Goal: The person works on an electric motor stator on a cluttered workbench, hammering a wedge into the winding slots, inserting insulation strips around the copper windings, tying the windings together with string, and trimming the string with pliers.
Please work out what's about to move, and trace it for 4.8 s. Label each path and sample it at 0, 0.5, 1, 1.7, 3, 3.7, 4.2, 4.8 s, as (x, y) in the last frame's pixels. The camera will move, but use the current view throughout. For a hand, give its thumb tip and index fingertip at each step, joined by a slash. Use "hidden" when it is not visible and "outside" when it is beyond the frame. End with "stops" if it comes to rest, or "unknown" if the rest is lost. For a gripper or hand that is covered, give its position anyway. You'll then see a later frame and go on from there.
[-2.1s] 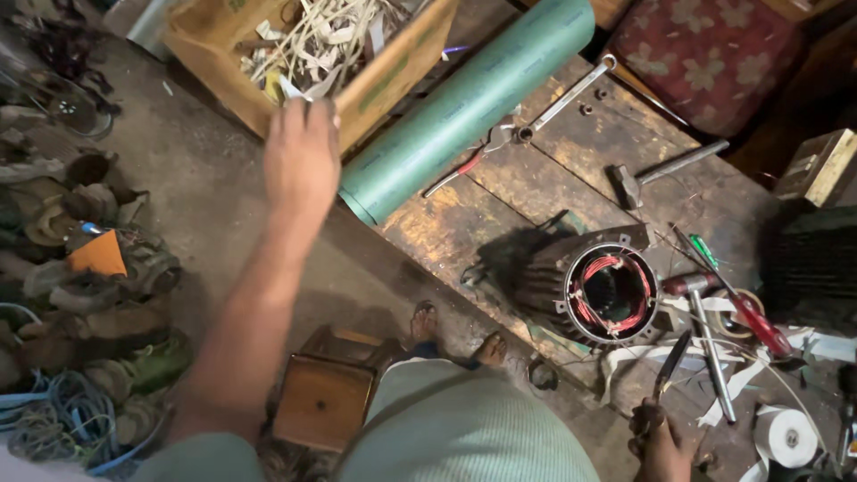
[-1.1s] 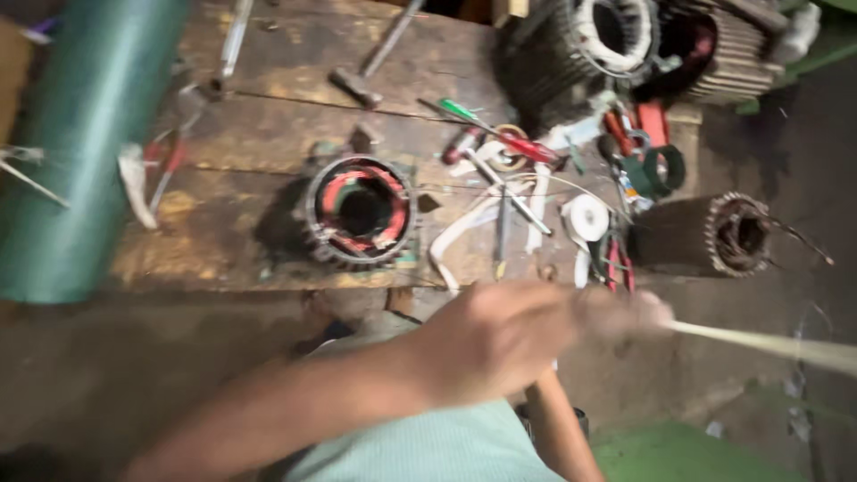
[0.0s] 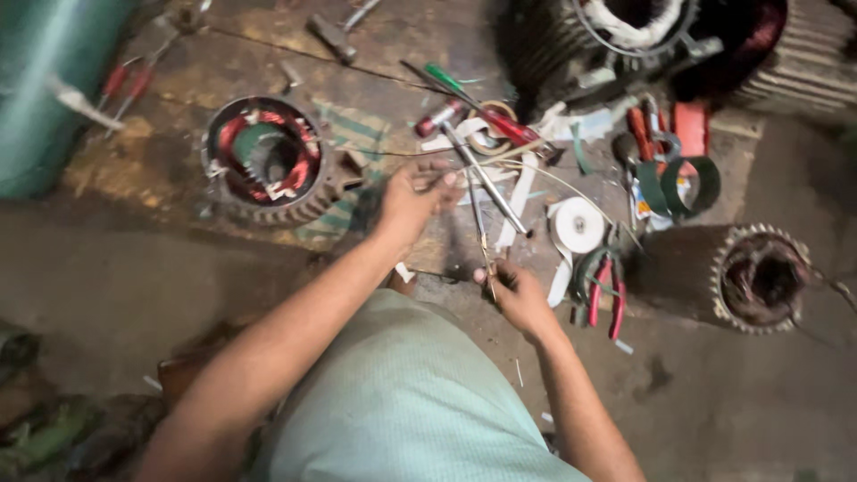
brass-handled scissors: (485, 248) (471, 204) stops
flat steel knife blade: hidden hidden hidden hidden (423, 187) (439, 204) (362, 297) (218, 325)
long cream insulation sleeve: (516, 153) (475, 160) stops
short cream insulation sleeve piece: hidden (419, 248) (427, 245) (350, 240) (249, 176) (225, 185) (204, 192) (203, 210)
left hand: (457, 176)/(451, 165) (393, 257)/(386, 243) (279, 238)/(277, 213) (260, 250)/(259, 199) (210, 181)/(196, 166) (320, 251)/(318, 237) (246, 241)/(225, 205) (164, 314)/(198, 309)
right hand: (480, 271)/(486, 282) (422, 270)/(422, 254) (377, 272)/(388, 250) (291, 241)/(317, 216) (412, 226)/(423, 200) (482, 240)/(479, 230) (365, 317)/(366, 320) (234, 306)/(229, 287)

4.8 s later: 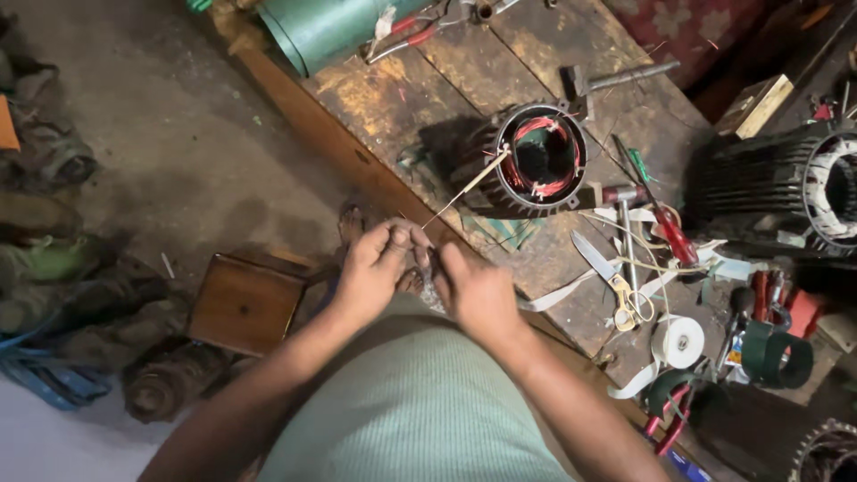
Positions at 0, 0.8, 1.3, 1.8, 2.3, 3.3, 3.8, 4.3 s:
flat steel knife blade: (424, 265) (484, 217) (431, 229) (418, 244) (468, 196) (450, 200) (420, 230) (417, 233)
left hand: (404, 233)/(422, 243) (433, 224)/(448, 227) (384, 252)/(401, 239) (382, 260)/(391, 249) (398, 253)/(407, 234) (386, 258)/(388, 247) (379, 252)/(398, 233) (366, 255)/(388, 236)
right hand: (444, 257)/(455, 240) (493, 245)/(500, 233) (448, 249)/(457, 238) (441, 255)/(449, 239) (456, 242)/(465, 232) (436, 249)/(448, 240) (452, 239)/(453, 226) (434, 245)/(442, 235)

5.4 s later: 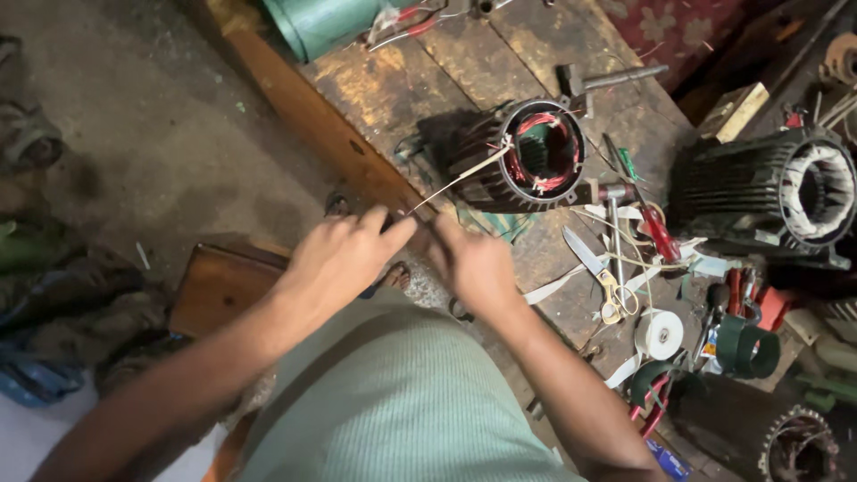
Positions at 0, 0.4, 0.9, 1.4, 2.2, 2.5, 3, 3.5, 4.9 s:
flat steel knife blade: (420, 222) (435, 211) (453, 195) (435, 211) (409, 218) (424, 221) (476, 192) (440, 199) (448, 186)
left hand: (379, 244)/(397, 224) (391, 246)/(395, 232) (373, 233)/(397, 219) (384, 244)/(391, 229) (390, 244)/(398, 228) (383, 245)/(392, 231) (403, 226)/(411, 213) (389, 249)/(393, 233) (408, 232)/(406, 224)
right hand: (438, 237)/(447, 220) (435, 238)/(443, 224) (439, 229)/(457, 225) (429, 236)/(438, 223) (431, 233)/(447, 212) (433, 234)/(443, 215) (472, 214)/(481, 209) (432, 231)/(443, 222) (453, 225)/(465, 222)

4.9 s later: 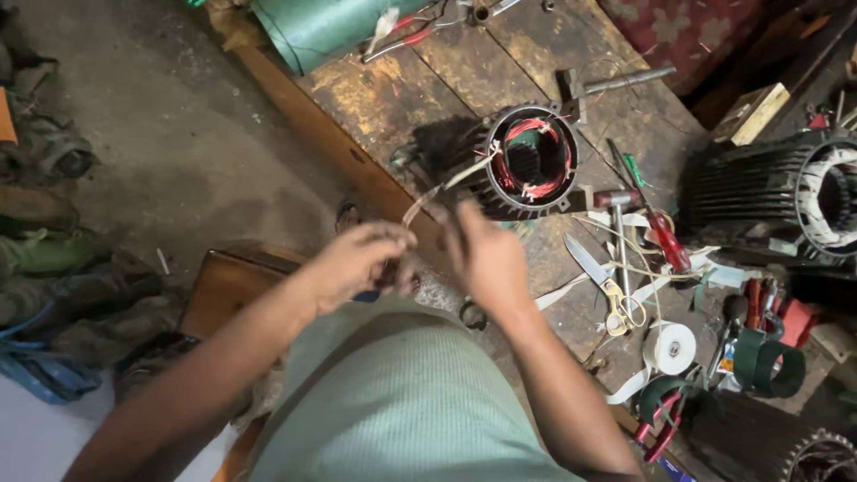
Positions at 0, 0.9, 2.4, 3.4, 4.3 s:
motor stator with red copper windings: (522, 159) (522, 159) (542, 138) (534, 149) (534, 149)
flat steel knife blade: (431, 194) hidden hidden (440, 217) (422, 223)
green striped cloth: (493, 231) (493, 231) (485, 211) (469, 219) (469, 219)
left hand: (389, 241)/(387, 233) (348, 218)/(348, 202) (491, 160)/(497, 150) (396, 246)/(393, 244) (361, 234)/(388, 209)
right hand: (436, 233)/(449, 230) (508, 263)/(507, 255) (507, 220)/(520, 209) (447, 248)/(455, 234) (433, 242)/(439, 225)

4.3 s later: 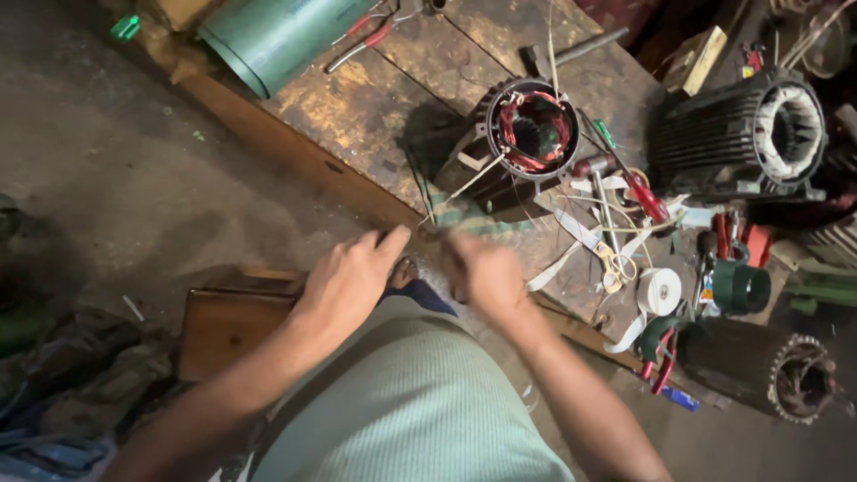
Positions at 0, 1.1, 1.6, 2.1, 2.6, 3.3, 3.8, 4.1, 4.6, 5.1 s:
flat steel knife blade: (433, 233) (450, 191) (438, 224) (428, 220) (417, 238) (436, 207) (464, 206) (447, 191) (433, 223) (405, 221)
left hand: (381, 259)/(402, 229) (386, 248)/(394, 230) (411, 252)/(413, 245) (380, 245)/(397, 221) (400, 249)/(402, 245) (381, 244)/(390, 231) (408, 256)/(416, 240) (376, 237)/(399, 223) (403, 233)/(402, 231) (375, 237)/(390, 225)
right hand: (447, 249)/(450, 232) (444, 240)/(451, 224) (444, 248)/(450, 236) (440, 244)/(447, 230) (435, 256)/(442, 241) (437, 240)/(445, 218) (453, 232)/(464, 227) (446, 231)/(450, 219) (439, 238)/(445, 227) (430, 239)/(440, 219)

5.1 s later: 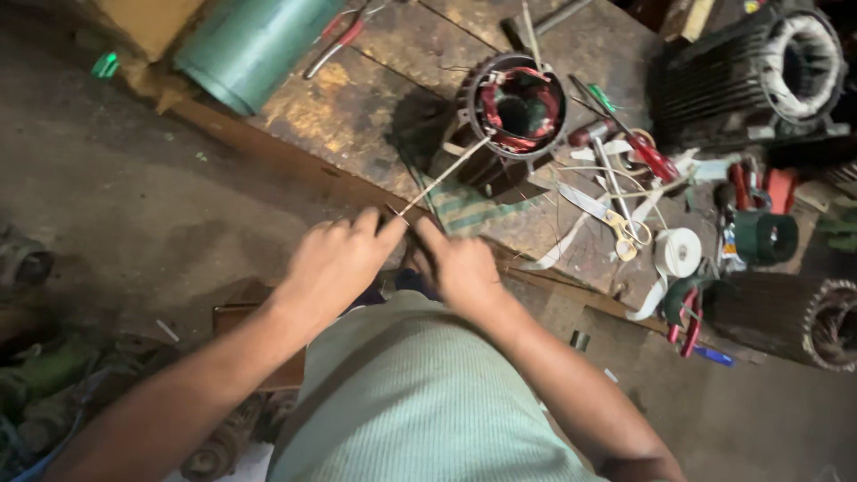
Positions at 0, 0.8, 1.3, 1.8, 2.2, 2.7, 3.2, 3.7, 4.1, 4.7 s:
flat steel knife blade: (402, 220) (408, 219) (478, 166) (433, 192) (459, 184) (426, 187) (417, 206) (405, 206) (402, 192) (413, 221)
left hand: (373, 241)/(386, 228) (375, 241)/(391, 225) (399, 217)/(402, 211) (370, 235)/(382, 223) (385, 234)/(398, 216) (379, 233)/(387, 224) (385, 222)/(399, 208) (388, 226)/(392, 217) (379, 214)/(396, 198) (382, 214)/(374, 208)
right hand: (430, 234)/(437, 213) (433, 233)/(437, 211) (455, 211)/(467, 208) (430, 219)/(437, 206) (444, 215)/(458, 205) (427, 223)/(437, 207) (440, 204)/(451, 199) (413, 226)/(422, 200) (428, 208)/(440, 193) (422, 245)/(429, 230)

